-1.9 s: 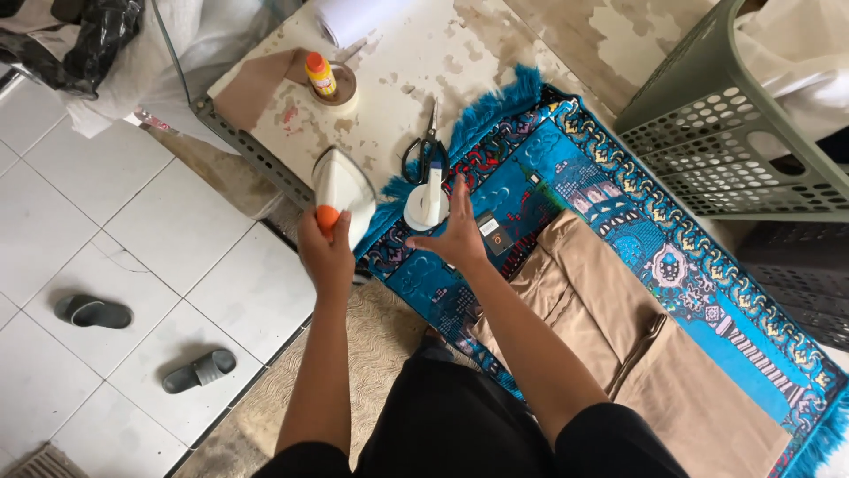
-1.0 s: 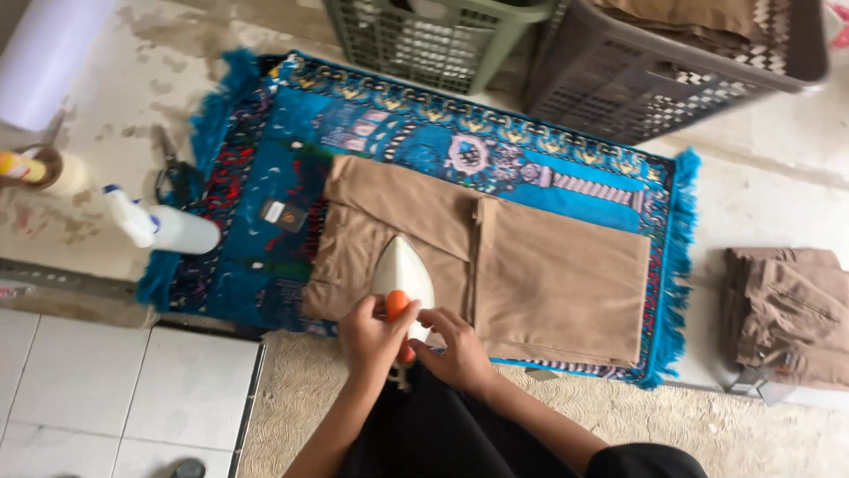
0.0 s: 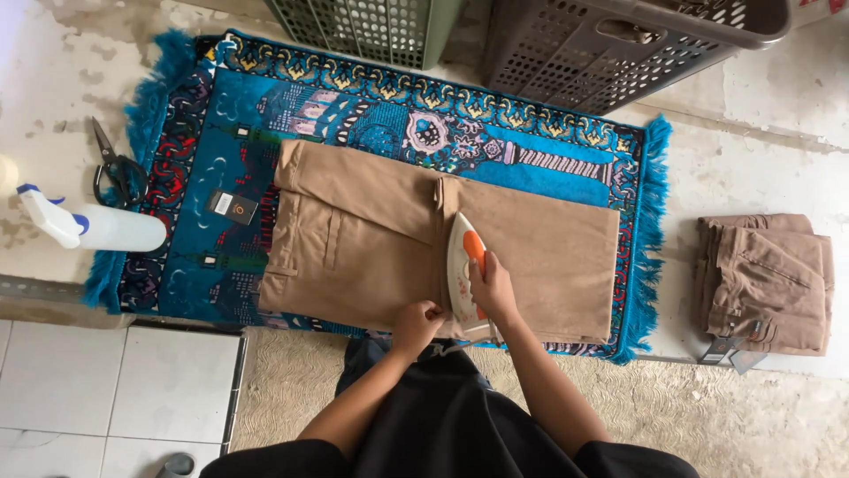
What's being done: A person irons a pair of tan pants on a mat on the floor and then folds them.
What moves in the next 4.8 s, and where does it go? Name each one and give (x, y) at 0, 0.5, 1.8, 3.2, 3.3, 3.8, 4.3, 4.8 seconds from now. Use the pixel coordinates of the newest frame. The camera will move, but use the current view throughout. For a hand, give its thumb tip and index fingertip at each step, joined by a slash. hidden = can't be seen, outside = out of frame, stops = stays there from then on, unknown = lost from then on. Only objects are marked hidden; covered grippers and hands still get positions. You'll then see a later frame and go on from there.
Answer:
white iron with orange handle: (468, 268) (473, 298) (465, 240) (466, 255) stops
left hand: (443, 315)/(441, 312) (436, 318)/(437, 314) (438, 329)/(439, 317) (426, 217)/(419, 217) (433, 197)/(426, 197) (448, 178)/(444, 182) stops
right hand: (474, 260)/(476, 272) (476, 298)/(481, 294) (470, 224)/(471, 235) (468, 240)/(476, 243) (460, 245)/(469, 251) (462, 255)/(474, 257) (461, 252)/(473, 256) (461, 246)/(474, 254)

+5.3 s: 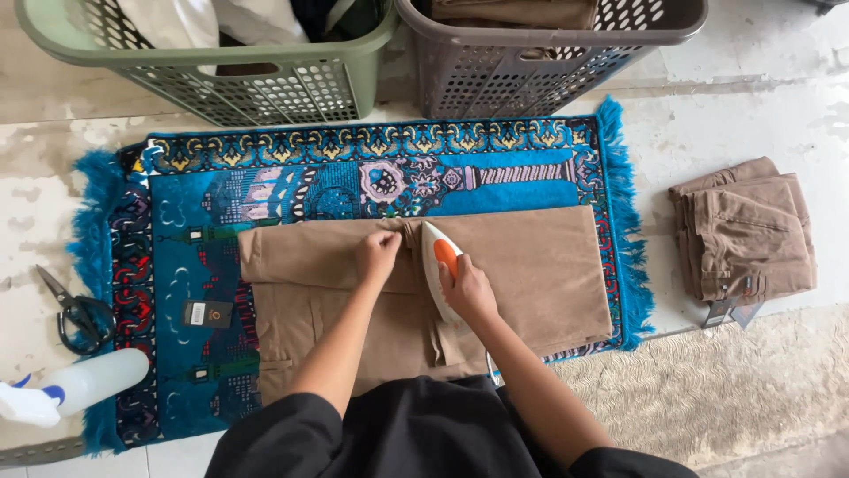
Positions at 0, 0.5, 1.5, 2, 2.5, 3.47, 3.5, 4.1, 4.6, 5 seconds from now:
white iron with orange handle: (446, 268) (444, 272) (446, 280) (453, 311) (454, 297) (476, 355) (475, 353) (463, 324) (452, 300) (469, 344)
left hand: (400, 235)/(397, 237) (420, 344)/(416, 346) (434, 362)/(427, 361) (434, 363)/(425, 362) (437, 362)/(427, 361) (425, 343)/(425, 357) (425, 343)/(425, 357) (443, 364)/(427, 367) (432, 361)/(426, 360) (431, 367)/(426, 363)
right hand: (439, 266)/(455, 272) (438, 261)/(455, 266) (442, 265)/(456, 272) (447, 303)/(465, 307) (448, 286)/(466, 291) (473, 358)/(487, 353) (472, 357)/(487, 352) (460, 320)/(474, 326) (450, 293)/(466, 297) (466, 344)/(483, 344)

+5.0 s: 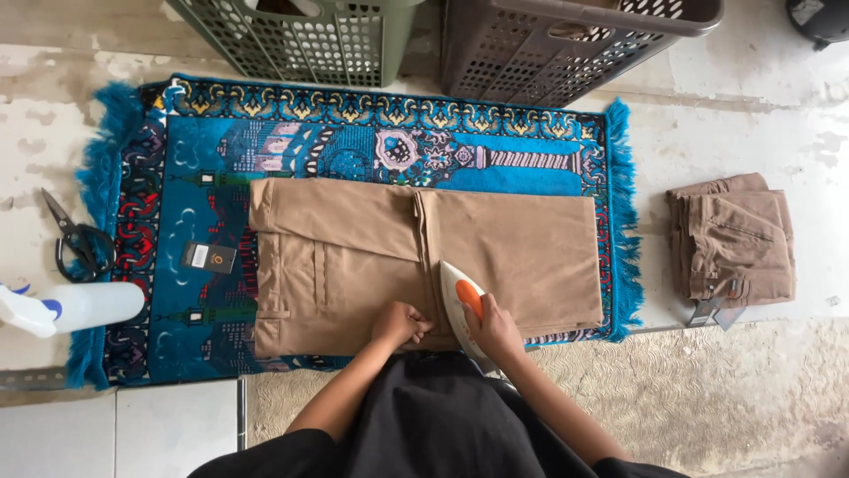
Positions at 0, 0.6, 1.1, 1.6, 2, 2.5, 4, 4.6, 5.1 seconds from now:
white iron with orange handle: (467, 309) (469, 259) (477, 262) (480, 302) (478, 305) (530, 335) (509, 324) (519, 344) (475, 310)
left hand: (428, 327)/(424, 325) (441, 316)/(420, 324) (437, 316)/(421, 325) (438, 317)/(423, 326) (443, 322)/(425, 330) (441, 328)/(427, 336) (440, 338)/(438, 336) (439, 339)/(438, 337) (439, 335)/(435, 329)
right hand: (464, 308)/(481, 311) (467, 249)/(483, 258) (474, 254)/(491, 261) (477, 299)/(493, 301) (475, 303)/(489, 304) (532, 350)/(536, 335) (494, 340)/(509, 327) (499, 358)/(517, 348) (475, 307)/(485, 313)

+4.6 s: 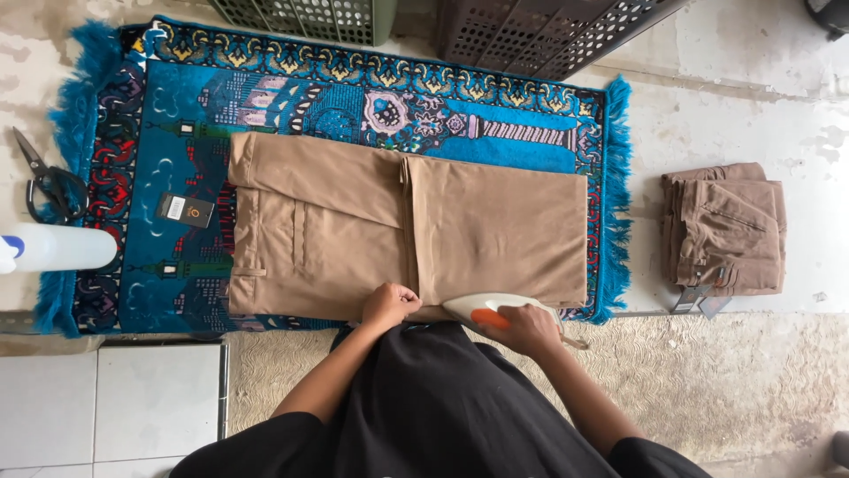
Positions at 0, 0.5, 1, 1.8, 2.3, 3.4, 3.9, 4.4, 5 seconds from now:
white iron with orange handle: (497, 316) (457, 280) (457, 279) (455, 274) (482, 322) (468, 319) (485, 336) (457, 287) (457, 283)
right hand: (477, 328)/(496, 320) (456, 277)/(466, 285) (456, 277)/(468, 289) (454, 271)/(466, 282) (478, 327)/(491, 332) (462, 329)/(478, 332) (475, 347)/(492, 347) (453, 282)/(464, 298) (452, 280)/(467, 297)

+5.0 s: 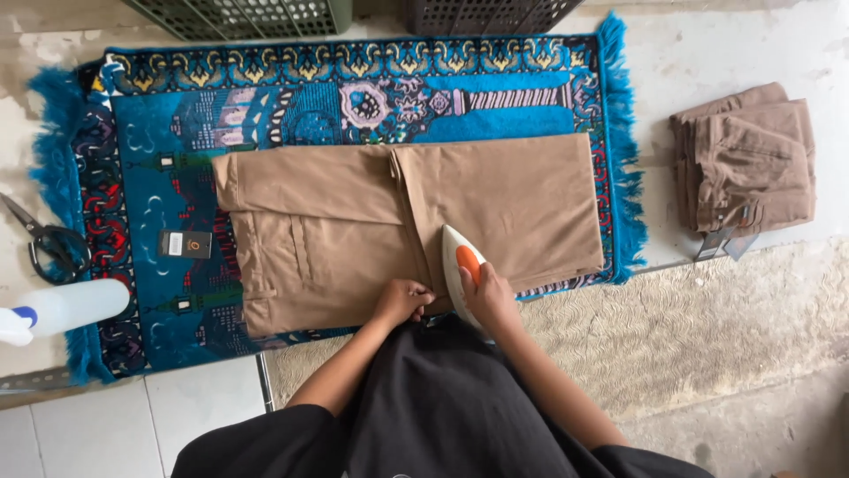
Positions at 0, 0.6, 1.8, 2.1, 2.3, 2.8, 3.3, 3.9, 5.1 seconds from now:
white iron with orange handle: (466, 272) (457, 272) (466, 279) (464, 269) (467, 283) (494, 284) (461, 281) (466, 277) (447, 216)
left hand: (430, 298)/(429, 292) (425, 293)/(426, 296) (431, 292)/(425, 297) (432, 293)/(426, 297) (430, 295)/(426, 299) (432, 294)/(425, 300) (428, 296)/(426, 299) (431, 286)/(424, 301) (426, 266)/(420, 279)
right hand: (461, 271)/(478, 283) (453, 269)/(470, 281) (462, 279)/(481, 291) (459, 269)/(478, 280) (464, 284)/(483, 295) (493, 283)/(509, 296) (457, 282)/(476, 292) (462, 278)/(482, 289) (440, 212)/(462, 220)

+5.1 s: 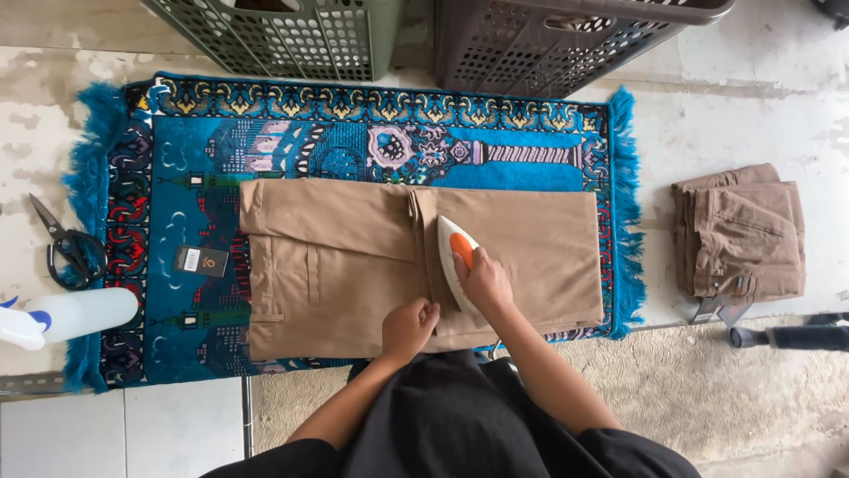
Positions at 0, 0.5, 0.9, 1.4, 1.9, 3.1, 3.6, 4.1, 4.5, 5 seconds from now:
white iron with orange handle: (460, 260) (470, 230) (545, 234) (600, 247) (543, 294) (560, 277) (557, 291) (567, 292) (573, 295) (555, 304)
left hand: (436, 307)/(428, 319) (451, 227)/(429, 197) (437, 236)/(423, 202) (437, 236)/(422, 204) (473, 315)/(458, 278) (463, 331)/(456, 294) (459, 333)/(452, 297) (461, 338)/(452, 297) (462, 339)/(453, 297) (464, 344)/(451, 298)
right hand: (454, 257)/(474, 265) (465, 222)/(486, 230) (547, 216)/(560, 235) (613, 224)/(616, 245) (541, 284)/(550, 293) (570, 293)/(562, 272) (569, 304)/(557, 292) (584, 305)/(574, 293) (595, 308)/(582, 296) (573, 318)/(565, 305)

